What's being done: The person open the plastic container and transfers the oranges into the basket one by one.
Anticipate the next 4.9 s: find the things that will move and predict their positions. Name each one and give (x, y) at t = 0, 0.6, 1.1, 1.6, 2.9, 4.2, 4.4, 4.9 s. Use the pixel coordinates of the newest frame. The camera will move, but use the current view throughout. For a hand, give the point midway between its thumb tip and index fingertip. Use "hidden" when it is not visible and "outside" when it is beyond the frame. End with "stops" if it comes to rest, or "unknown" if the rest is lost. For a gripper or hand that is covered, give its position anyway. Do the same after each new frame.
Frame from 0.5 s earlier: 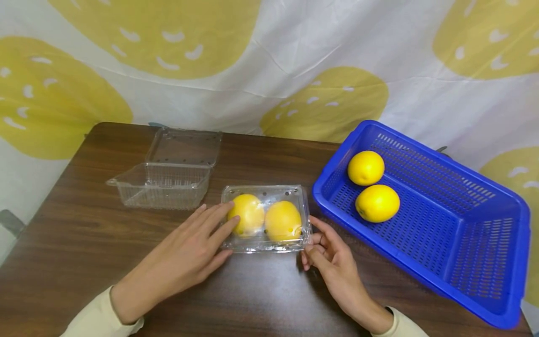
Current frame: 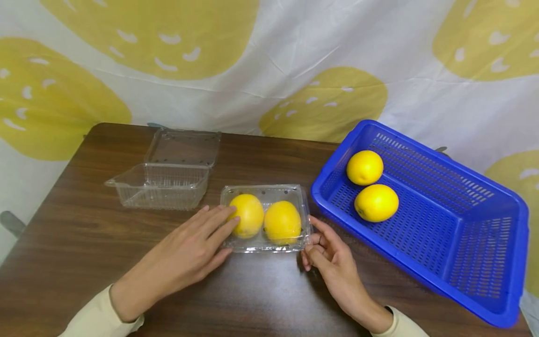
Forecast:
clear plastic clamshell container: (264, 219) (265, 219) (266, 219) (264, 219) (265, 206) (263, 196) stops
left hand: (240, 231) (241, 228) (237, 222) (228, 211) (227, 186) (233, 186) (232, 187) (231, 200)

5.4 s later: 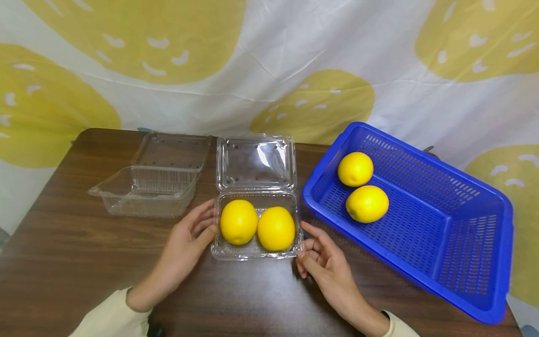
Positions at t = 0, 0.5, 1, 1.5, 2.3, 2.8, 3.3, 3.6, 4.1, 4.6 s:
left hand: (222, 211) (224, 217) (224, 223) (223, 227) (223, 227) (225, 227) (225, 229) (224, 231) (225, 231) (227, 227)
right hand: (300, 233) (300, 233) (300, 233) (300, 234) (296, 233) (285, 232) (270, 226) (259, 223) (246, 218) (242, 222)

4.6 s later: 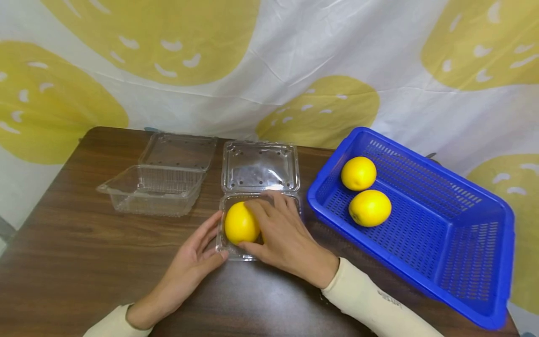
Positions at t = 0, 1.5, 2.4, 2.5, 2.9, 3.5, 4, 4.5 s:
yellow-orange citrus fruit: (243, 224) (263, 220) (304, 211) (308, 209) (325, 201) (352, 186) (368, 188) (391, 186)
right hand: (246, 222) (268, 221) (307, 212) (311, 210) (326, 202) (350, 187) (366, 186) (389, 185)

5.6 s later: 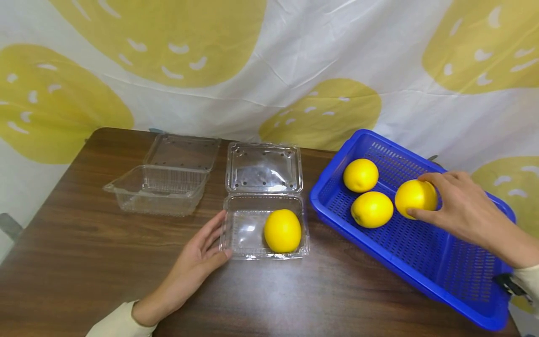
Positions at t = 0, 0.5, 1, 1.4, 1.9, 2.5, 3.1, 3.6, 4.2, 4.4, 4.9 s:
yellow-orange citrus fruit: (416, 199) (417, 203) (401, 197) stops
right hand: (408, 195) (410, 198) (406, 190) (394, 189) (380, 187) (351, 193) (324, 201) (306, 211) (292, 214) (287, 216) (282, 225)

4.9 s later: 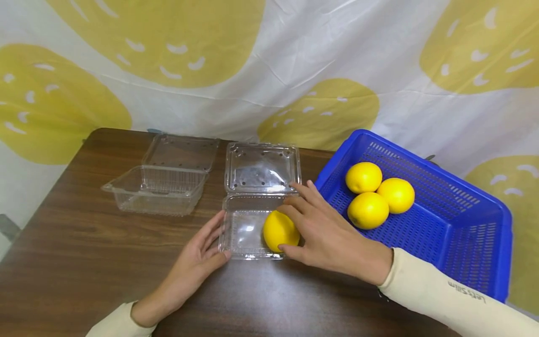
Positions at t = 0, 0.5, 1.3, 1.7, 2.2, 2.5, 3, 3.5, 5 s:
yellow-orange citrus fruit: (281, 230) (281, 230) (281, 224) (288, 216) (295, 214) (308, 205) (326, 201) (342, 199) (392, 209)
right hand: (281, 225) (280, 226) (280, 222) (288, 213) (296, 212) (309, 204) (326, 201) (341, 198) (389, 206)

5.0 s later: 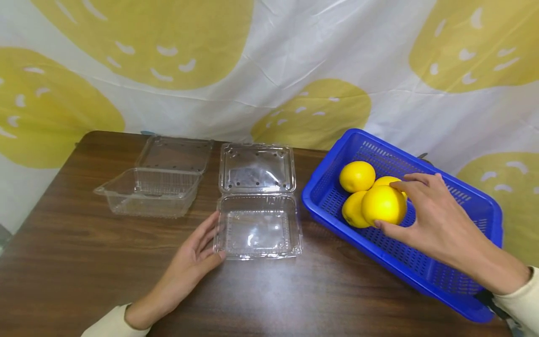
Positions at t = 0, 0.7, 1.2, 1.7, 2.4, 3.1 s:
yellow-orange citrus fruit: (383, 207) (402, 218) (403, 226) (398, 233) stops
right hand: (382, 205) (397, 214) (397, 222) (394, 215) (376, 210) (356, 209)

